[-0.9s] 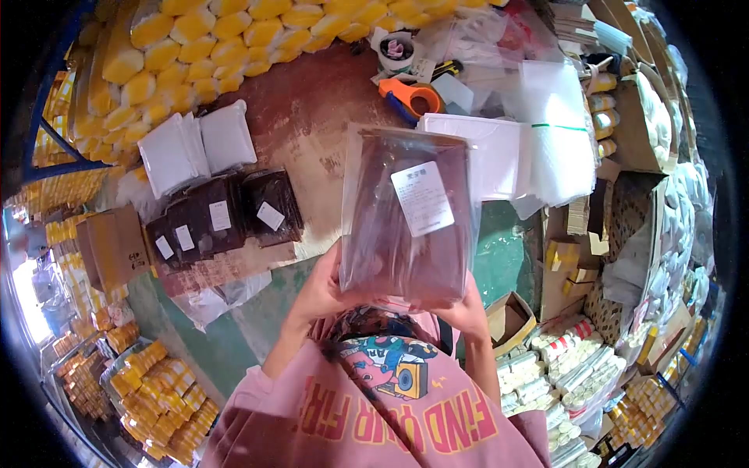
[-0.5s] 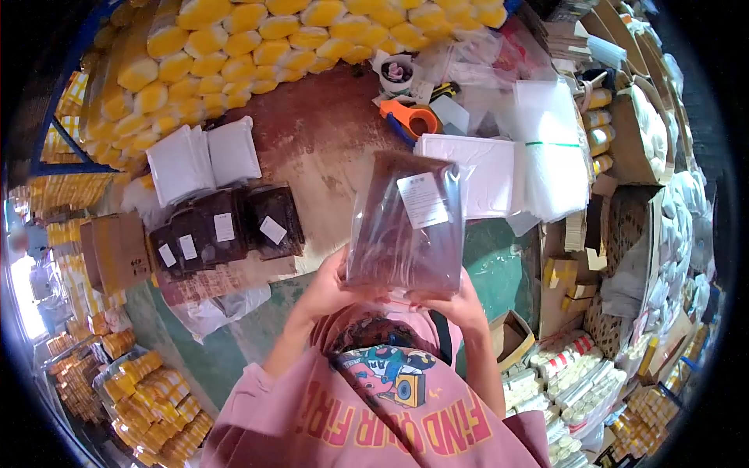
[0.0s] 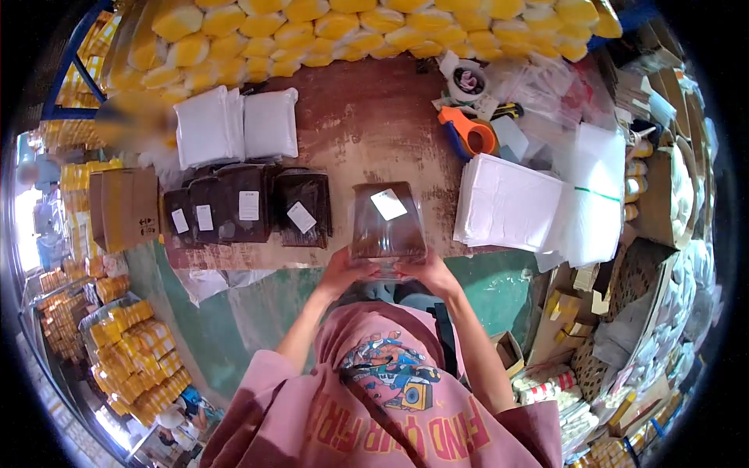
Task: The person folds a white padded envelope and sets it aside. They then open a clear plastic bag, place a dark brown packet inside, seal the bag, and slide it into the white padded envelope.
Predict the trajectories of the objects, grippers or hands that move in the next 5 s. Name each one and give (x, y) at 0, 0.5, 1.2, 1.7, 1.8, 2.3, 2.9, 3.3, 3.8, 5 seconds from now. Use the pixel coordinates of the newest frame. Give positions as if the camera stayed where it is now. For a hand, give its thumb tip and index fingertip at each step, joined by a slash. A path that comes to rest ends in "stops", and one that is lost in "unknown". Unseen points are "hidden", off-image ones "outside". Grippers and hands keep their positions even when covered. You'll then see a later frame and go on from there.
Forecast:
dark brown packet in clear plastic bag: (387, 222) (383, 222) (384, 225) (383, 228) (384, 229) (383, 226) (383, 224) (382, 226) (379, 199) (378, 163)
left hand: (375, 267)/(376, 247) (375, 264)/(374, 246) (359, 261)/(366, 267) (360, 268)/(361, 274) (358, 270)/(360, 276) (348, 267)/(351, 269) (358, 270)/(358, 260) (348, 272)/(348, 270) (356, 219)/(352, 197) (343, 160)/(355, 161)
right hand: (400, 264)/(399, 253) (396, 262)/(396, 249) (403, 253)/(400, 259) (407, 260)/(406, 268) (410, 264)/(410, 271) (419, 263)/(421, 262) (416, 266)/(414, 259) (417, 266)/(415, 264) (414, 194)/(412, 186) (413, 146)/(410, 153)

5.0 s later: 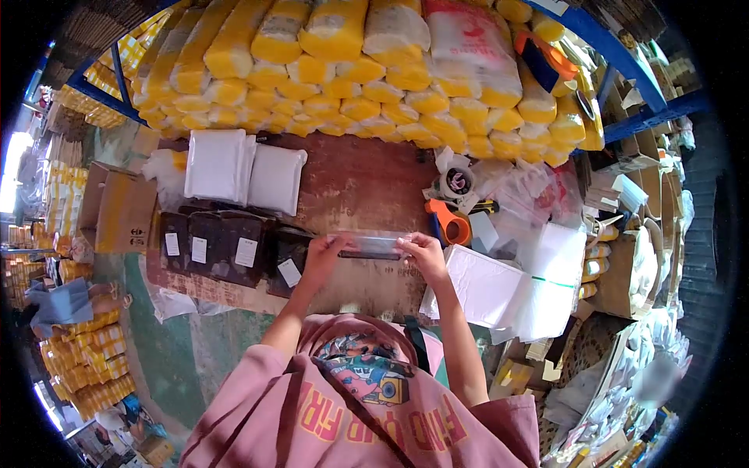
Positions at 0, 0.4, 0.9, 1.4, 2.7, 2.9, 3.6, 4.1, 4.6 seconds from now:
dark brown packet in clear plastic bag: (372, 246) (372, 243) (370, 249) (373, 247) (393, 247) (382, 236) (347, 275) (357, 279) (440, 350)
left hand: (344, 238)/(352, 239) (341, 233)/(349, 234) (343, 239)/(350, 238) (367, 237)/(360, 222) (166, 255)/(168, 242) (219, 263)/(214, 234) (328, 281)/(321, 268) (338, 298)/(342, 289) (401, 352)/(413, 336)
right hand: (403, 238)/(400, 242) (404, 235)/(402, 240) (406, 242)/(400, 247) (403, 240)/(396, 245) (431, 244)/(424, 253) (430, 244)/(426, 256) (374, 284)/(373, 294) (356, 301)/(358, 289) (411, 385)/(428, 355)

